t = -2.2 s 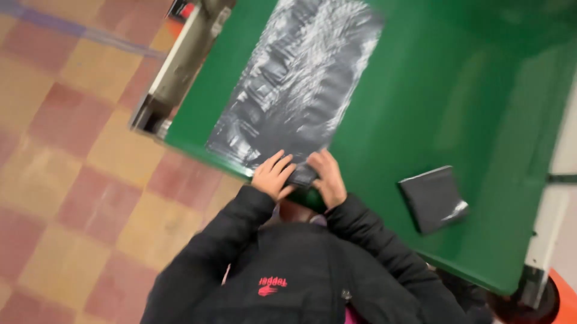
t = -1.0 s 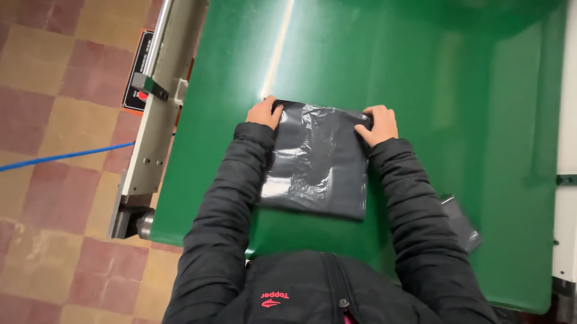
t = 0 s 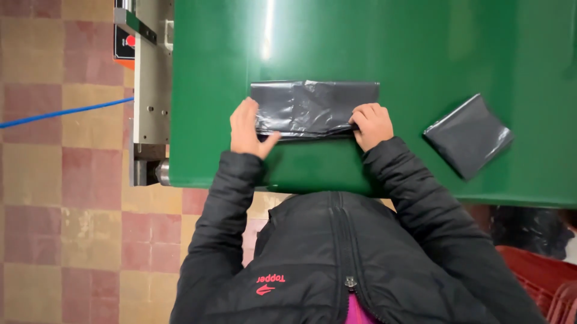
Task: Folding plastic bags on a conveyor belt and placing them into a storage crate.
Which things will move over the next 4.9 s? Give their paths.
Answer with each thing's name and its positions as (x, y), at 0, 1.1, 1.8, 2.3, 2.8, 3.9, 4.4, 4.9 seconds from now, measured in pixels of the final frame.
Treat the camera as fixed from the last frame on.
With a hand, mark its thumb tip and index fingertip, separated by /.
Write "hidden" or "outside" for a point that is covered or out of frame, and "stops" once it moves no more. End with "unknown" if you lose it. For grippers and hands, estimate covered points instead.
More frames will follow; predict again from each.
dark gray plastic bag: (314, 110) (357, 123) (477, 134) (503, 148) outside hidden hidden hidden
dark gray plastic bag: (468, 136) (468, 136) (474, 142) (494, 157) outside hidden hidden hidden
dark gray plastic bag: hidden hidden hidden hidden hidden (487, 40) (476, 89) (498, 130)
left hand: (273, 128)/(252, 102) (345, 108)/(332, 99) (467, 116)/(453, 109) (488, 133)/(494, 120) (534, 194)/(558, 178) (448, 192)/(440, 177) (446, 199)/(459, 159) (447, 192)/(447, 187)
right hand: (356, 126)/(353, 121) (357, 142)/(351, 129) (484, 141)/(520, 136) (515, 146)/(575, 112) outside (530, 126)/(557, 120) (516, 152)/(534, 148) outside/(566, 192)

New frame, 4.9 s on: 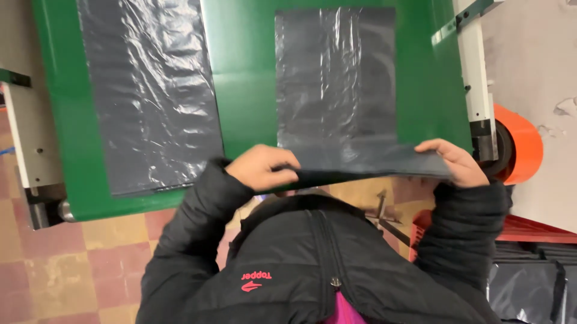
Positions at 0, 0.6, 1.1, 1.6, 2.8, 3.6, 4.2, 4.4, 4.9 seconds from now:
dark gray plastic bag: (338, 103) (331, 73) (335, 70) (334, 86) (360, 102) stops
dark gray plastic bag: (151, 92) (151, 92) (151, 92) (151, 92) (151, 92) (150, 66) (199, 87) (210, 73) (206, 77)
left hand: (293, 172)/(296, 167) (281, 34)/(273, 34) (310, 47)/(305, 35) (265, 67)/(298, 71) (327, 98)/(316, 94) (188, 179)/(161, 162) (147, 155)/(149, 147) (115, 48)/(115, 43) (170, 57)/(159, 45)
right hand: (432, 155)/(418, 148) (381, 31)/(394, 36) (364, 31)/(372, 13) (376, 90)/(374, 84) (381, 126)/(384, 126) (195, 183)/(170, 162) (257, 121)/(255, 115) (220, 16)/(222, 11) (199, 20)/(198, 3)

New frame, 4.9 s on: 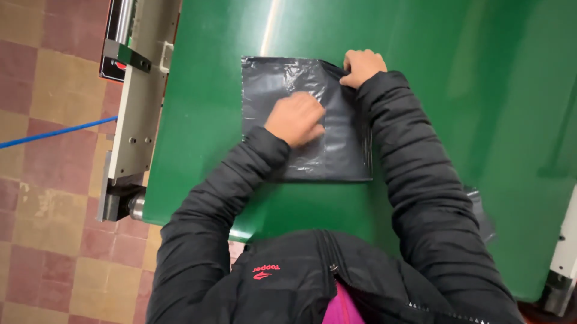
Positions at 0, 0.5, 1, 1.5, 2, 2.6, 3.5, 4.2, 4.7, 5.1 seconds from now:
dark gray plastic bag: (481, 214) (481, 214) (481, 214) (481, 214) (481, 214) (466, 236) outside hidden hidden hidden
dark gray plastic bag: (308, 119) (306, 145) (313, 150) (339, 159) (386, 190) (449, 211) outside hidden hidden hidden
left hand: (316, 123)/(313, 110) (221, 127)/(256, 122) (279, 192)/(277, 189) (320, 166)/(311, 161) (383, 198)/(376, 190) (457, 209)/(445, 197) outside/(408, 320) (327, 319)/(323, 314) outside outside
right hand: (343, 81)/(350, 65) (343, 178)/(337, 175) (319, 205)/(308, 191) (348, 193)/(343, 182) (404, 217)/(420, 209) (482, 233)/(517, 236) outside outside unknown

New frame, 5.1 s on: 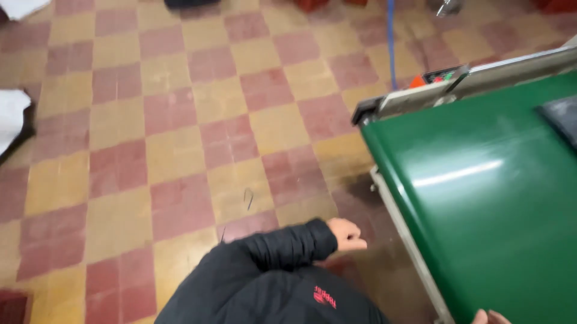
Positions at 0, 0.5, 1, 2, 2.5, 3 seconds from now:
dark gray plastic bag: (563, 119) (563, 119) (563, 119) outside outside outside
left hand: (364, 248)/(349, 245) (422, 249)/(414, 237) (412, 223)/(439, 201) (442, 160)/(443, 157) (511, 128)/(506, 124) (511, 148)/(511, 161)

